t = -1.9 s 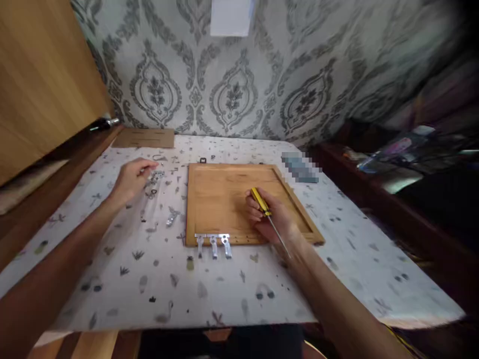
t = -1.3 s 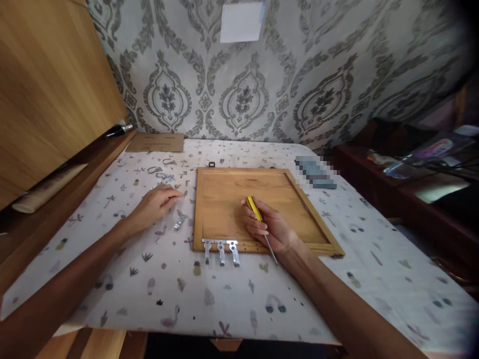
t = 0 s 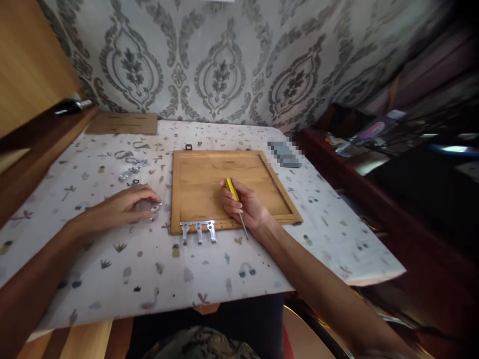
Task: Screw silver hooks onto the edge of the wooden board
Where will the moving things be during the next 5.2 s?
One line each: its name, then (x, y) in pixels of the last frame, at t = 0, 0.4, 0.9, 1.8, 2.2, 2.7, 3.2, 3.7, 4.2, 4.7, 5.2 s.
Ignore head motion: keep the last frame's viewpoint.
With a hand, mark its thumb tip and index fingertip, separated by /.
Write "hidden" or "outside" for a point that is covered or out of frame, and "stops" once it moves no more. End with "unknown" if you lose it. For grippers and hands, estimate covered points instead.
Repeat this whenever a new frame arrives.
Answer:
yellow and black screwdriver: (237, 201) (238, 197) (247, 192) (255, 253) (262, 245) (249, 233) stops
silver metal hook: (155, 209) (155, 207) (171, 205) (229, 228) (234, 229) (226, 229) stops
left hand: (156, 210)/(159, 204) (155, 216)/(159, 205) (176, 209)/(175, 202) (245, 236)/(233, 227) (212, 204)/(212, 206) (203, 207)/(212, 216) (201, 208)/(213, 219) (199, 213)/(218, 224) (205, 212)/(217, 226) (209, 219)/(215, 232) (206, 219)/(213, 232)
right hand: (226, 177)/(223, 184) (233, 174)/(228, 179) (230, 186)/(230, 187) (226, 249)/(241, 263) (233, 242)/(241, 249) (223, 234)/(233, 241) (220, 233)/(230, 241) (219, 234)/(228, 240) (220, 234)/(230, 241) stops

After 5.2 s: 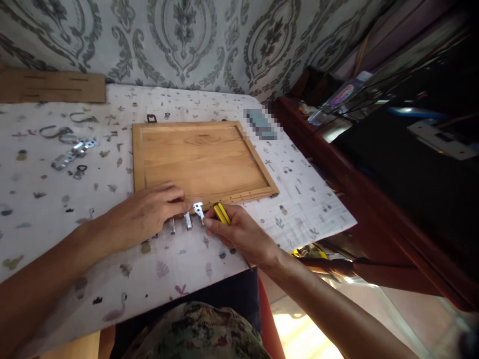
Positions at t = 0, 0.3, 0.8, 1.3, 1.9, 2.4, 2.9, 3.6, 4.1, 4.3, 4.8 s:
yellow and black screwdriver: (223, 214) (284, 192) (239, 172) (232, 174) (226, 177) (228, 174) (228, 179) (232, 178) (241, 207) (232, 222) (224, 217)
left hand: (177, 205)/(189, 217) (177, 204)/(191, 215) (179, 205)/(190, 218) (175, 203)/(185, 216) (178, 204)/(189, 215) (171, 199)/(193, 207) (158, 192)/(183, 195) (178, 202)/(195, 216) stops
right hand: (196, 219)/(209, 227) (291, 152)/(278, 187) (286, 104)/(239, 177) (262, 115)/(238, 184) (240, 125)/(225, 187) (267, 114)/(231, 183) (265, 122)/(232, 187) (258, 124)/(234, 188) (205, 201)/(222, 202) (201, 224)/(209, 220) (197, 219)/(202, 232)

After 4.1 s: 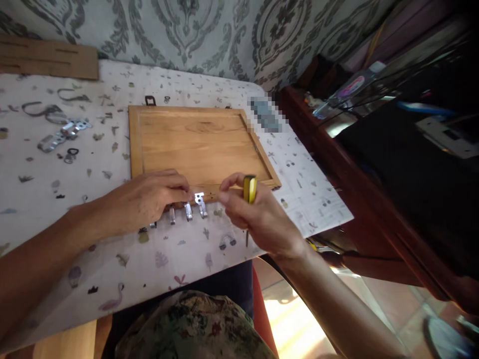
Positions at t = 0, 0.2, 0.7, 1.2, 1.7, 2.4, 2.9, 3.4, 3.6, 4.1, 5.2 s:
yellow and black screwdriver: (249, 197) (236, 213) (227, 208) (226, 208) (255, 210) (235, 172) stops
left hand: (176, 191)/(194, 207) (174, 192)/(195, 206) (178, 192)/(196, 205) (176, 192)/(193, 206) (176, 190)/(197, 205) (182, 188)/(196, 206) (179, 195)/(195, 209) (176, 192)/(195, 208) (170, 186)/(196, 199) (107, 155)/(139, 159) (103, 130)/(115, 136)
right hand: (211, 190)/(228, 192) (204, 214)/(211, 210) (200, 209)/(203, 223) (201, 211)/(204, 224) (248, 168)/(239, 200) (238, 100)/(249, 173) (218, 119)/(242, 178) (208, 133)/(229, 178) (214, 132)/(231, 177) (214, 123)/(240, 178) (219, 126)/(243, 181)

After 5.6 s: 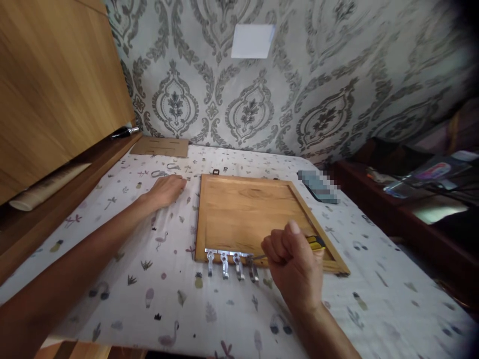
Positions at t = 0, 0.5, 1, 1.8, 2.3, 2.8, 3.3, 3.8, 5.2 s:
yellow and black screwdriver: (293, 249) (294, 257) (297, 254) (301, 252) (302, 254) stops
right hand: (282, 217)/(297, 256) (281, 220)/(298, 259) (282, 216)/(295, 255) (282, 216)/(301, 256) (282, 220)/(303, 258) (283, 220)/(300, 259) (283, 220)/(292, 257) (280, 219)/(297, 258) (297, 220)/(307, 259)

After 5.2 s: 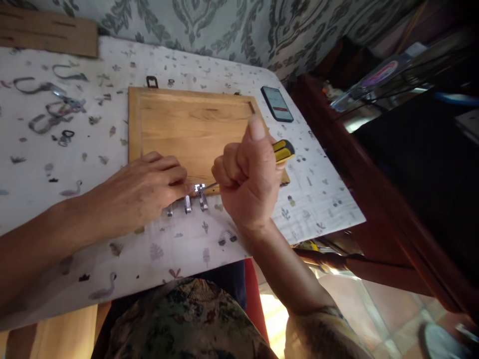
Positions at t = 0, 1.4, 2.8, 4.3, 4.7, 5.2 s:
yellow and black screwdriver: (251, 168) (228, 152) (226, 160) (271, 166) (234, 209) (227, 210)
right hand: (252, 87)/(259, 172) (260, 101)/(227, 124) (255, 125)/(239, 125) (286, 105)/(271, 141) (201, 207)/(215, 219) (202, 207)/(210, 221)

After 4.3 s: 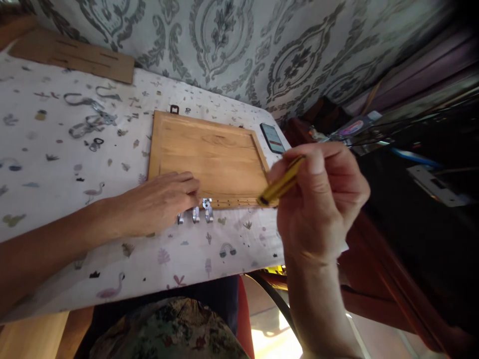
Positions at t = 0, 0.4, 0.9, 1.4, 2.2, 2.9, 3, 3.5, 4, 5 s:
yellow and black screwdriver: (277, 188) (237, 223) (231, 224) (263, 210) (253, 185) (247, 184) (246, 183) (243, 182) stops
right hand: (289, 151)/(277, 171) (208, 219)/(219, 231) (209, 218)/(215, 232) (250, 184)/(251, 194) (259, 175)/(258, 156) (240, 177)/(240, 168) (237, 175)/(239, 170) (238, 173)/(245, 176) (237, 170)/(248, 168) (243, 171)/(245, 167)

